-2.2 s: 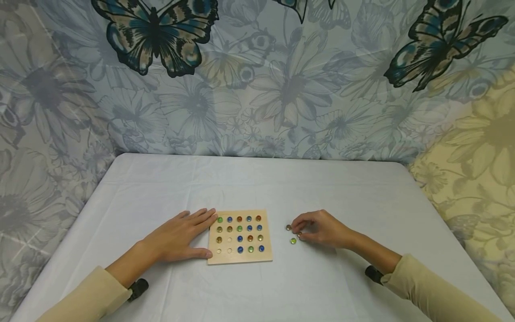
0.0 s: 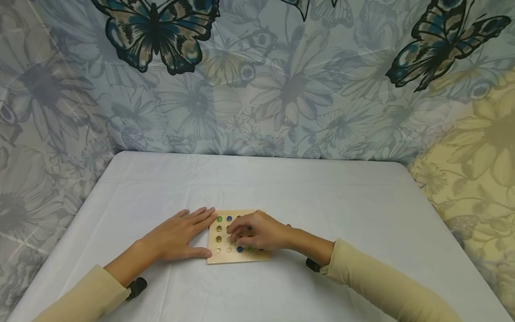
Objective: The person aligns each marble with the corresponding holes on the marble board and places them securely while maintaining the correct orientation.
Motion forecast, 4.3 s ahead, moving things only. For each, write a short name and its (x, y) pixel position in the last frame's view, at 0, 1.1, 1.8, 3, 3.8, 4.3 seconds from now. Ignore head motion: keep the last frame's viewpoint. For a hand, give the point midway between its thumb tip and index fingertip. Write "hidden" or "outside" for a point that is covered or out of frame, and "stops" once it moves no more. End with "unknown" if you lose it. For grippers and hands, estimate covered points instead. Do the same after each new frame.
pale brown glass marble: (288, 225) (288, 225) hidden (288, 228) (273, 225) (256, 227)
right hand: (237, 242) (232, 246) (277, 220) (292, 228) (277, 226) (259, 227)

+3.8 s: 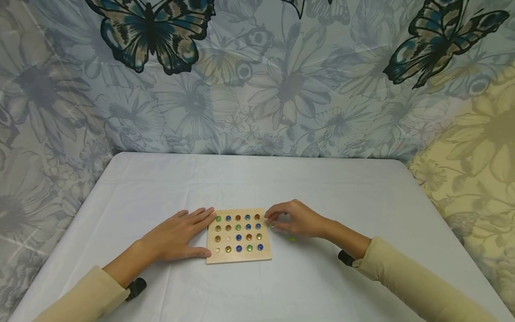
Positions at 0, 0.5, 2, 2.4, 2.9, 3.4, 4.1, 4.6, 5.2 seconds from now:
pale brown glass marble: (272, 224) (255, 226) (227, 238) stops
green glass marble: (292, 239) (292, 239) (292, 239) (292, 239) (292, 239) (292, 239) (292, 240) (288, 240) (270, 235)
right hand: (275, 225) (258, 226) (230, 236) (245, 230) (274, 233) (292, 237) (297, 239) (293, 239) (275, 233)

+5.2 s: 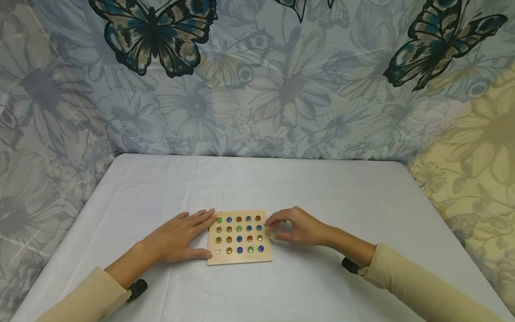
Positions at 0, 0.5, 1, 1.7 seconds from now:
green glass marble: (271, 236) (248, 238) (229, 245) (219, 249)
right hand: (276, 234) (252, 236) (231, 244) (223, 247)

